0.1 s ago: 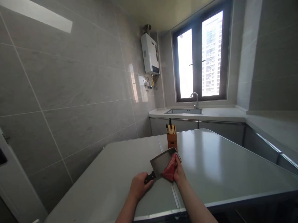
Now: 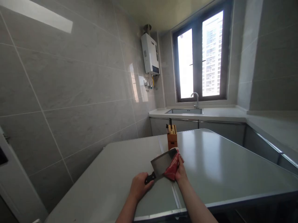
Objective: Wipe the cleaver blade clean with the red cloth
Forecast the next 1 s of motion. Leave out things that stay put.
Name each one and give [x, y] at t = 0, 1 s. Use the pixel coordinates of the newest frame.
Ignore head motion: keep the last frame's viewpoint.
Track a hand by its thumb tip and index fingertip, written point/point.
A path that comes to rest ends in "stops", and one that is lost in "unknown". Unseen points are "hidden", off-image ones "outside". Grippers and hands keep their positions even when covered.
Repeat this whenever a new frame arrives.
right hand: [178, 155]/[174, 154] [171, 156]/[171, 157]

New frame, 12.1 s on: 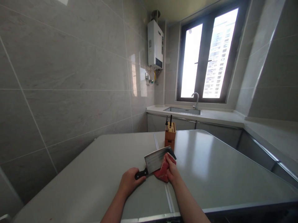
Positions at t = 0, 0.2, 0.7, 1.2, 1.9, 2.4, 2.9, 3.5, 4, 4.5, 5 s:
steel cleaver with black handle: [155, 161] [155, 161] [155, 161] [154, 160] [153, 157] [151, 155] [155, 161] [152, 156] [155, 161] [155, 160] [153, 158]

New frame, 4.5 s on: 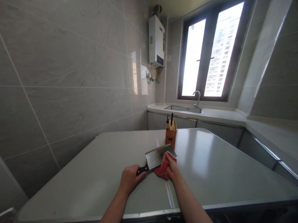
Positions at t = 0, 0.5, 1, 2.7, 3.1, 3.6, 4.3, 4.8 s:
right hand: [166, 153]/[167, 154] [164, 154]/[166, 154] [161, 157]/[164, 157] [167, 153]/[168, 153] [170, 152]/[169, 154] [170, 152]/[169, 155] [164, 154]/[164, 154] [158, 160]/[158, 162]

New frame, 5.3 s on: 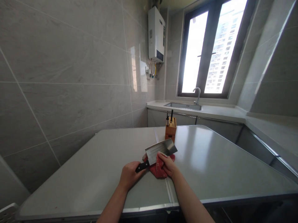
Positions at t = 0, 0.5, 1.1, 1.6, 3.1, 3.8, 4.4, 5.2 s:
steel cleaver with black handle: [156, 153] [155, 152] [153, 149] [152, 149] [160, 149] [158, 147] [156, 146] [158, 147]
red cloth: [160, 168] [160, 168] [158, 167] [158, 167] [158, 167] [154, 169] stops
left hand: [145, 169]/[142, 167] [145, 168]/[141, 166] [143, 166]/[139, 163] [143, 165]/[139, 162] [150, 167]/[148, 166] [147, 166]/[146, 162] [146, 165]/[145, 160] [147, 166]/[146, 162]
right hand: [159, 154]/[158, 153] [159, 154]/[158, 153] [159, 154]/[159, 153] [157, 156]/[157, 155] [155, 155]/[155, 155] [151, 156]/[151, 155] stops

